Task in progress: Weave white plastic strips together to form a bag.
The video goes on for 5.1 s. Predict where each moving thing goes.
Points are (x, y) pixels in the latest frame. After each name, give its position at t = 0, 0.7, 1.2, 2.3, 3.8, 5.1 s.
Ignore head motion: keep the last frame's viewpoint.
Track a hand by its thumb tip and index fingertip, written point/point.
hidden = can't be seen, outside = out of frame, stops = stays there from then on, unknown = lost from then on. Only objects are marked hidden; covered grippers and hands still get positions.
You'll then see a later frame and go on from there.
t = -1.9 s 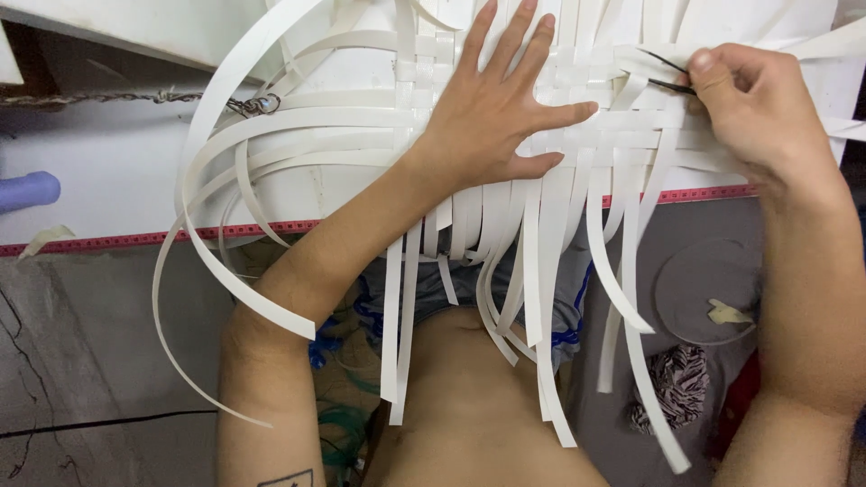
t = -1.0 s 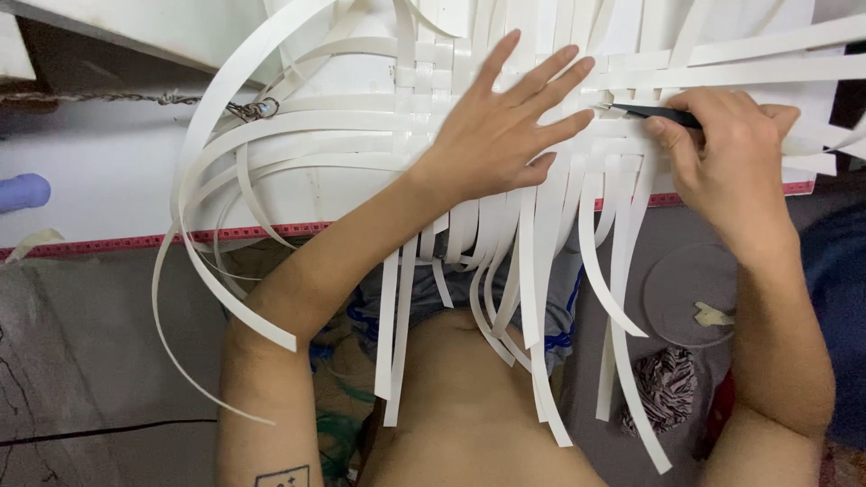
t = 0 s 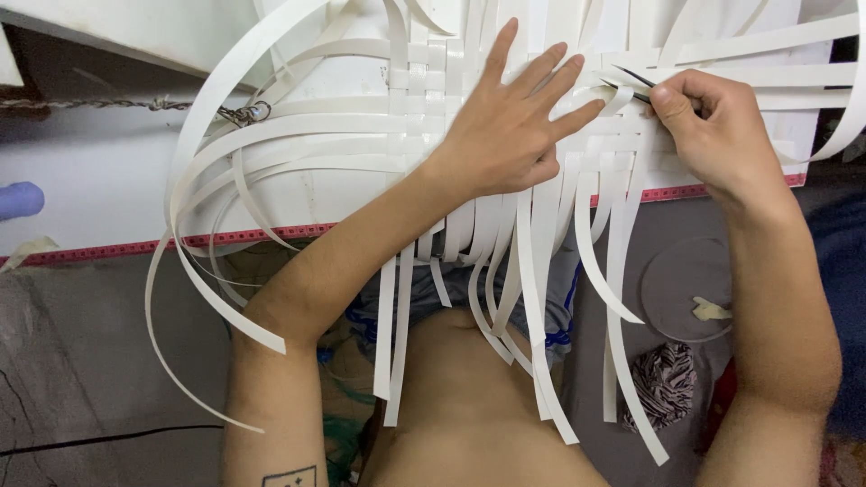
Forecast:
black tweezers: (644, 89) (656, 109) (670, 133) (679, 108) (612, 44) (656, 71)
left hand: (558, 144)/(602, 103) (555, 149)/(599, 105) (550, 131)/(619, 86) (548, 137)/(599, 117) (549, 157)/(587, 154) (483, 67)/(519, 75)
right hand: (654, 88)/(649, 114) (649, 112)/(657, 116) (664, 142)/(686, 138) (648, 104)/(672, 129) (606, 65)/(610, 51) (647, 66)/(645, 64)

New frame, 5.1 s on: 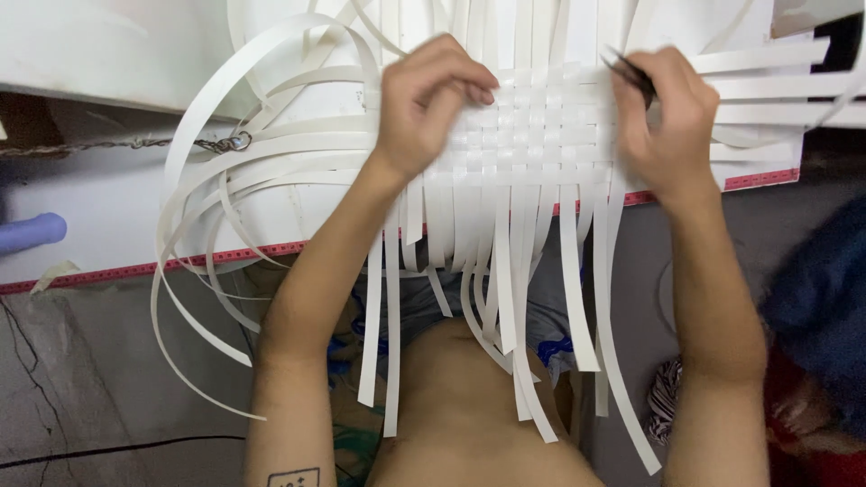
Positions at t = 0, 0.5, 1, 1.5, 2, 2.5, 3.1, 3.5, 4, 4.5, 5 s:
black tweezers: (633, 76) (659, 231) (583, 244) (737, 96) (688, 51) (591, 71) (597, 45) (605, 32) (605, 27) (613, 25) (629, 23)
left hand: (459, 84)/(492, 90) (491, 118)/(525, 117) (491, 116)/(527, 118) (482, 104)/(530, 98) (492, 112)/(528, 98) (492, 114)/(531, 102) (497, 118)/(533, 105) stops
right hand: (624, 72)/(622, 69) (637, 206)/(631, 199) (586, 232)/(575, 202) (705, 77)/(749, 12) (659, 53)/(646, 35) (571, 94)/(558, 50) (559, 76)/(590, 65) (563, 65)/(589, 66) (568, 49)/(594, 68) (576, 45)/(617, 71) (593, 43)/(590, 53)

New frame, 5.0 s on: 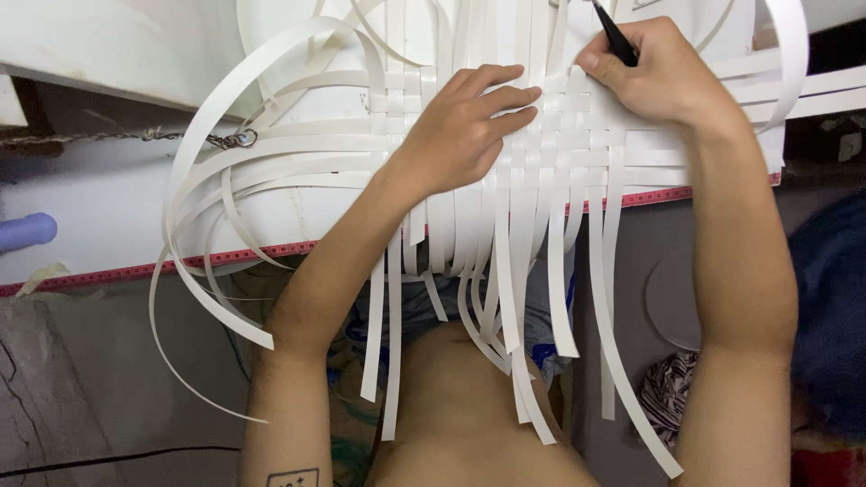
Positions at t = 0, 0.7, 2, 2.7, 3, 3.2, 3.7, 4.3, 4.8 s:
black tweezers: (616, 37) (603, 53) (601, 65) (619, 59) (620, 65) (616, 64) (617, 60) (633, 74) (647, 105)
right hand: (582, 55)/(579, 65) (580, 76)/(581, 76) (600, 74)/(576, 61) (615, 79)/(590, 58) (597, 74)/(578, 42) (606, 72)/(577, 65) (603, 79)/(574, 57) (626, 85)/(570, 66) (626, 76)/(560, 65)

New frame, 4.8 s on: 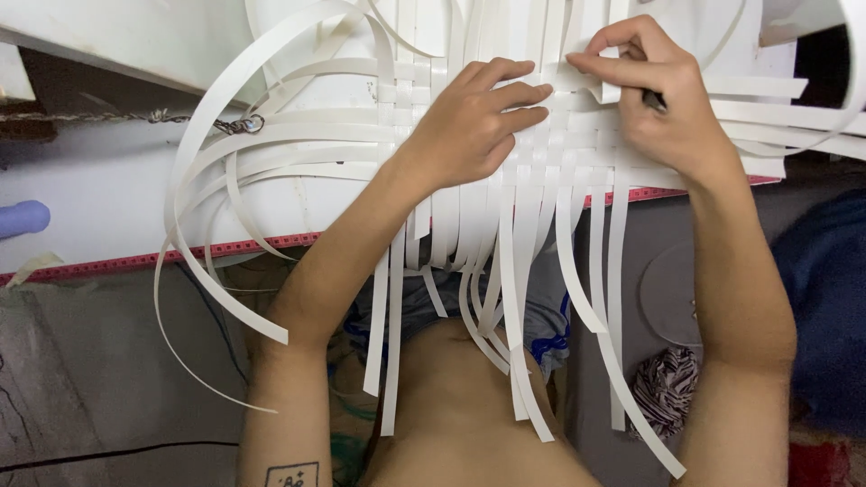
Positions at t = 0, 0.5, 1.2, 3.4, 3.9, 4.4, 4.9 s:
black tweezers: (654, 99) (707, 104) (637, 16) hidden (607, 179) (604, 156) (595, 154)
left hand: (508, 121)/(539, 114) (513, 132)/(554, 115) (544, 154)/(528, 149) (558, 206)/(559, 222) (563, 218)/(569, 215) (562, 300)/(563, 296) (546, 353)/(542, 354)
right hand: (633, 69)/(568, 57) (646, 63)/(596, 91) (627, 19)/outside outside (631, 162)/(589, 121) (639, 153)/(594, 92) (629, 156)/(584, 82)

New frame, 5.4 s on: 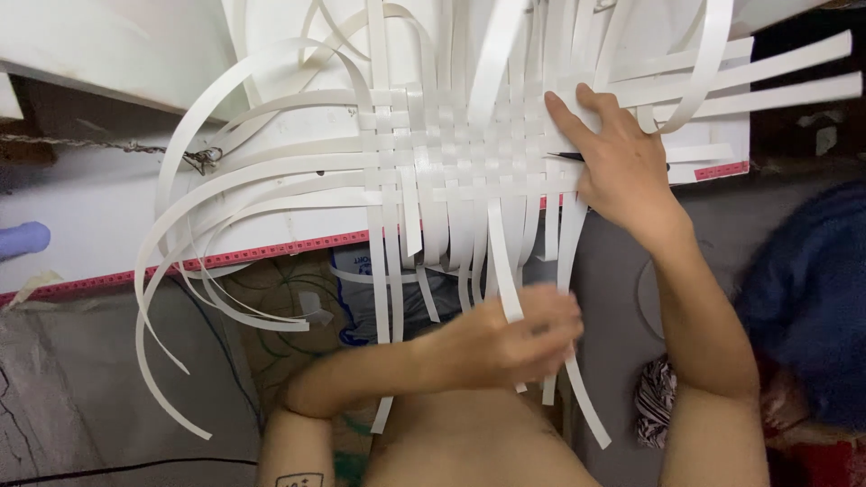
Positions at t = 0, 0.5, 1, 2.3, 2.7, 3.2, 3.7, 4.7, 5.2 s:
black tweezers: (571, 157) (602, 136) (617, 119) (658, 116) (649, 84) (649, 74) (640, 46) (642, 69) (642, 69)
left hand: (569, 348)/(574, 332) (517, 224)/(513, 219) (498, 191)/(520, 170) (528, 136)/(534, 55) (527, 129)/(534, 66) (527, 132)/(536, 71) (528, 131)/(533, 67) stops
right hand: (604, 164)/(554, 98) (615, 144)/(570, 82) (606, 129)/(581, 70) (626, 89)/(620, 46) (624, 71)/(643, 39) (639, 89)/(646, 48) (632, 76)/(627, 54) (608, 63)/(611, 71) (571, 118)/(591, 92)

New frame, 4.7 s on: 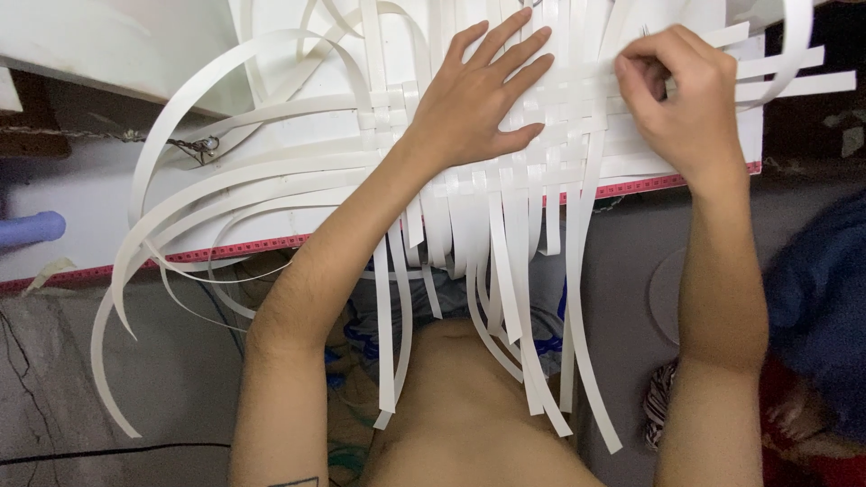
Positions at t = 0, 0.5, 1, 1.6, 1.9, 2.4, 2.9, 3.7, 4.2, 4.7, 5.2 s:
left hand: (540, 127)/(549, 60) (541, 125)/(546, 59) (540, 122)/(545, 65) (538, 124)/(546, 65) (538, 136)/(551, 76) (542, 138)/(559, 91) (549, 136)/(565, 89) (549, 133)/(582, 121) (556, 150)/(587, 124) (557, 148)/(589, 124) (538, 114)/(562, 104)
right hand: (624, 59)/(627, 68) (585, 116)/(606, 89) (591, 118)/(605, 136) (601, 129)/(609, 121) (597, 129)/(608, 120) (597, 128)/(607, 119) (606, 129)/(615, 125) (610, 149)/(600, 126) (594, 169)/(602, 146) (573, 187)/(599, 137) (569, 189)/(596, 139)

